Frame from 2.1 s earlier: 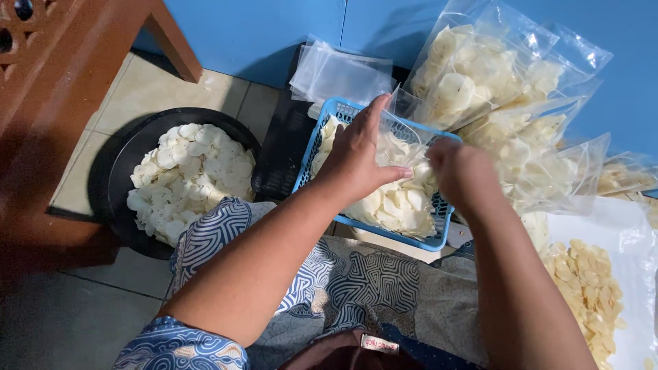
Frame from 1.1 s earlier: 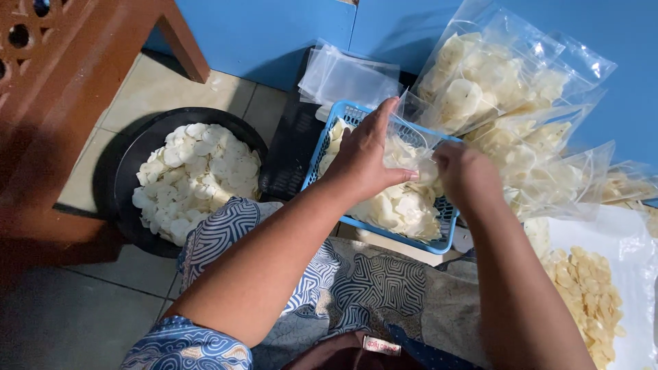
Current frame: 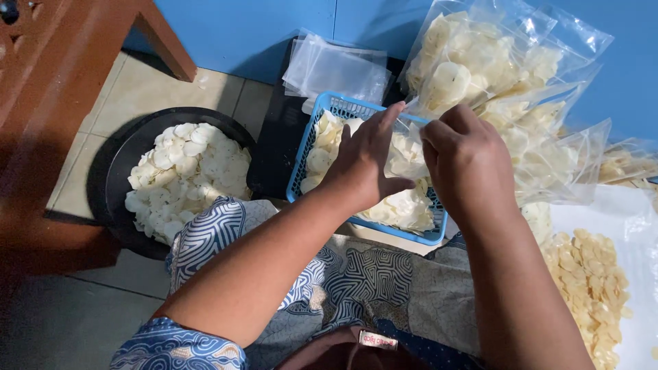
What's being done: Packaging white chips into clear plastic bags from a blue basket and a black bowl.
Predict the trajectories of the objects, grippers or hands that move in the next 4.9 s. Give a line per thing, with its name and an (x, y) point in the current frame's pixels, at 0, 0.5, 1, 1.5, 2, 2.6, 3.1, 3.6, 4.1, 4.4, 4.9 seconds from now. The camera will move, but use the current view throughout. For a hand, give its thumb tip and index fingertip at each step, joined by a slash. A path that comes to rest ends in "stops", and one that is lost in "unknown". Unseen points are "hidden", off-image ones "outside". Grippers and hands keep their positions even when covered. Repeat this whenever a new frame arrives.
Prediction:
clear plastic bag with white chips: (407, 147) (404, 144) (364, 95) (353, 85) (350, 86) (378, 113) (396, 137) (399, 140) (398, 142) (386, 129) (382, 116)
white chip: hidden hidden hidden hidden (378, 172) (432, 114) (405, 116) (398, 143) (400, 148) hidden hidden
left hand: (409, 188)/(399, 107) (408, 185)/(399, 100) (382, 131)/(339, 59) (373, 123)/(324, 50) (371, 125)/(320, 52) (395, 149)/(361, 69) (400, 172)/(388, 93) (403, 177)/(392, 95) (405, 176)/(393, 92) (402, 162)/(378, 83) (397, 155)/(361, 76)
right hand: (432, 138)/(429, 135) (413, 157)/(409, 159) (413, 158)/(411, 156) (362, 175)/(364, 144) (398, 178)/(378, 166) (450, 115)/(450, 108) (424, 122)/(427, 117) (418, 129)/(418, 125) (413, 130)/(414, 130) (454, 92)/(442, 85) (393, 181)/(403, 162)

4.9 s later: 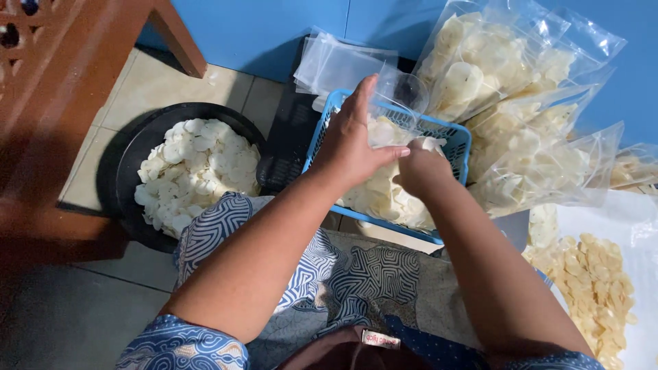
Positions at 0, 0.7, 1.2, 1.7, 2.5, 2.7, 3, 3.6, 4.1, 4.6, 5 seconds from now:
clear plastic bag with white chips: (393, 115) (393, 126) (412, 140) (409, 136) (370, 84) (368, 86) (362, 81) (376, 89) (394, 116) (401, 127) (408, 143)
white chip: hidden (444, 99) (416, 126) hidden hidden hidden hidden hidden hidden hidden hidden
white chip: hidden hidden hidden hidden hidden hidden hidden (403, 168) (447, 102) (417, 118) (414, 133)
left hand: (407, 154)/(373, 75) (405, 164)/(382, 86) (417, 176)/(403, 97) (418, 171)/(395, 90) (389, 123)/(337, 48) (387, 124)/(338, 49) (384, 118)/(328, 44) (393, 123)/(348, 50) (406, 152)/(378, 69) (404, 166)/(389, 84) (412, 181)/(406, 97)
right hand: (400, 181)/(410, 162) (462, 107)/(464, 102) (435, 129)/(441, 126) (446, 106)/(445, 105) (335, 187)/(350, 179) (332, 191)/(342, 189) (353, 182)/(353, 178) (407, 160)/(414, 158) (467, 100)/(468, 98) (435, 120)/(426, 109) (423, 119)/(415, 111)

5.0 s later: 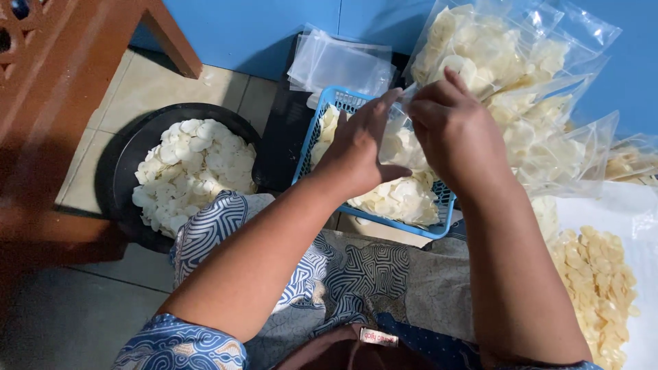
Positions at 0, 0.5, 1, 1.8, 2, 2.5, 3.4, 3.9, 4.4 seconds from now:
clear plastic bag with white chips: (401, 139) (396, 139) (395, 142) (368, 98) (362, 91) (368, 94) (397, 129) (396, 134) (396, 137)
white chip: hidden hidden hidden hidden hidden hidden (402, 107) (391, 114) (392, 137)
left hand: (406, 177)/(397, 92) (404, 175)/(395, 94) (401, 179)/(397, 95) (383, 131)/(344, 61) (379, 125)/(332, 58) (382, 136)/(342, 62) (401, 165)/(387, 82) (403, 168)/(391, 85) (409, 170)/(398, 79)
right hand: (413, 114)/(405, 107) (410, 115)/(413, 119) (407, 145)/(395, 132) (450, 81)/(452, 74) (387, 153)/(384, 143) (397, 143)/(400, 134) (421, 108)/(426, 89) (410, 122)/(404, 109) (410, 136)/(402, 137)

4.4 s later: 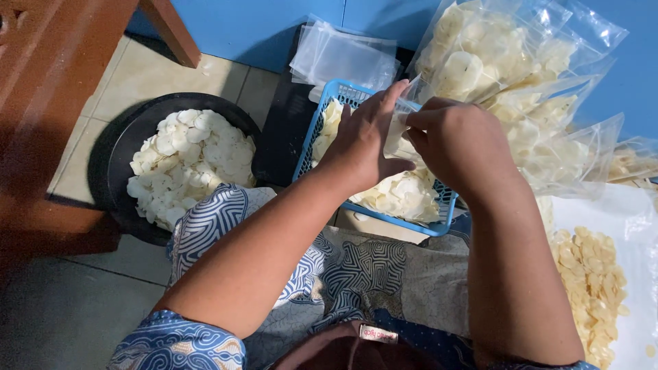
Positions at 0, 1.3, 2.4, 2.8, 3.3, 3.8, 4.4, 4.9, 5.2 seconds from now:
clear plastic bag with white chips: (402, 134) (377, 94) (390, 131) (388, 137) (388, 138) (389, 124) (384, 131) (385, 127) (409, 104)
left hand: (413, 167)/(406, 75) (406, 124)/(336, 56) (385, 103)/(386, 86) (379, 100)/(378, 93) (378, 100)/(377, 96) (372, 104)/(379, 94) (363, 101)/(363, 98) (369, 100)/(369, 97) (391, 100)/(381, 61)
right hand: (417, 133)/(408, 134) (390, 136)/(405, 79) (426, 96)/(430, 99) (419, 98)/(424, 104) (420, 99)/(422, 100) (425, 99)/(430, 103) (419, 104)/(423, 105) (422, 102)/(427, 103) (450, 82)/(457, 82)

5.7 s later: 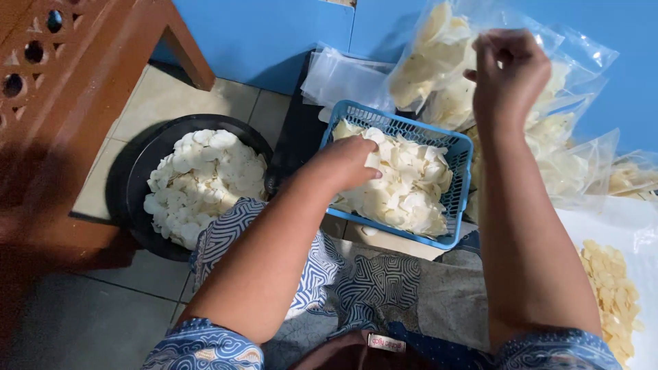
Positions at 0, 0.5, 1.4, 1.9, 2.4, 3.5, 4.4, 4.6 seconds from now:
clear plastic bag with white chips: (432, 60) (409, 71) (411, 85) (416, 89) stops
empty clear plastic bag: hidden hidden hidden hidden hidden (361, 85) (348, 33) (362, 43)
left hand: (374, 177)/(371, 153) (373, 195)/(366, 178) (379, 196)/(370, 181) (376, 196)/(367, 179) (378, 194)/(368, 175) (372, 209)/(370, 205) (360, 183)/(359, 183) (313, 117)/(319, 116)
right hand: (479, 39)/(486, 43) (443, 67)/(443, 67) (443, 86)/(447, 93) (446, 96)/(458, 100) (459, 102)/(462, 105) (337, 125)/(344, 77) (377, 39)/(368, 29) (401, 43)/(394, 38)

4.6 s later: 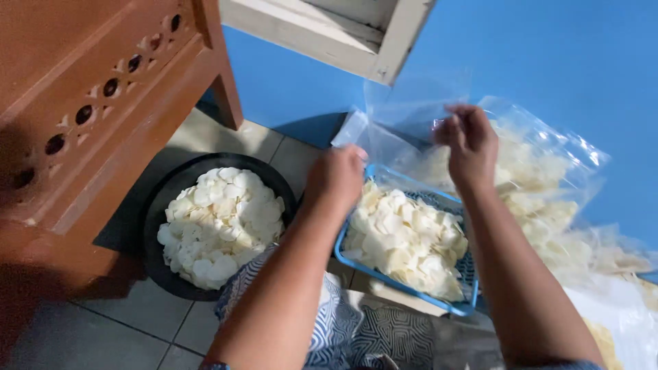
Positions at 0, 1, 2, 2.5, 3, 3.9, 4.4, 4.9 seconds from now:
empty clear plastic bag: (416, 108) (434, 192) (423, 143) (430, 146) (486, 161) (489, 215) (502, 204) (517, 215)
left hand: (361, 167)/(364, 165) (422, 198)/(416, 193) (425, 190)/(459, 153) (467, 215)/(494, 196) (493, 252)/(499, 199) (522, 263)/(453, 192) (494, 258)/(533, 240) (515, 298)/(556, 282)
right hand: (456, 118)/(450, 112) (503, 196)/(514, 183) (455, 189)/(463, 202) (475, 202)/(467, 168) (510, 205)/(502, 156) (483, 197)/(499, 164) (502, 178)/(495, 158) (545, 183)/(526, 146)

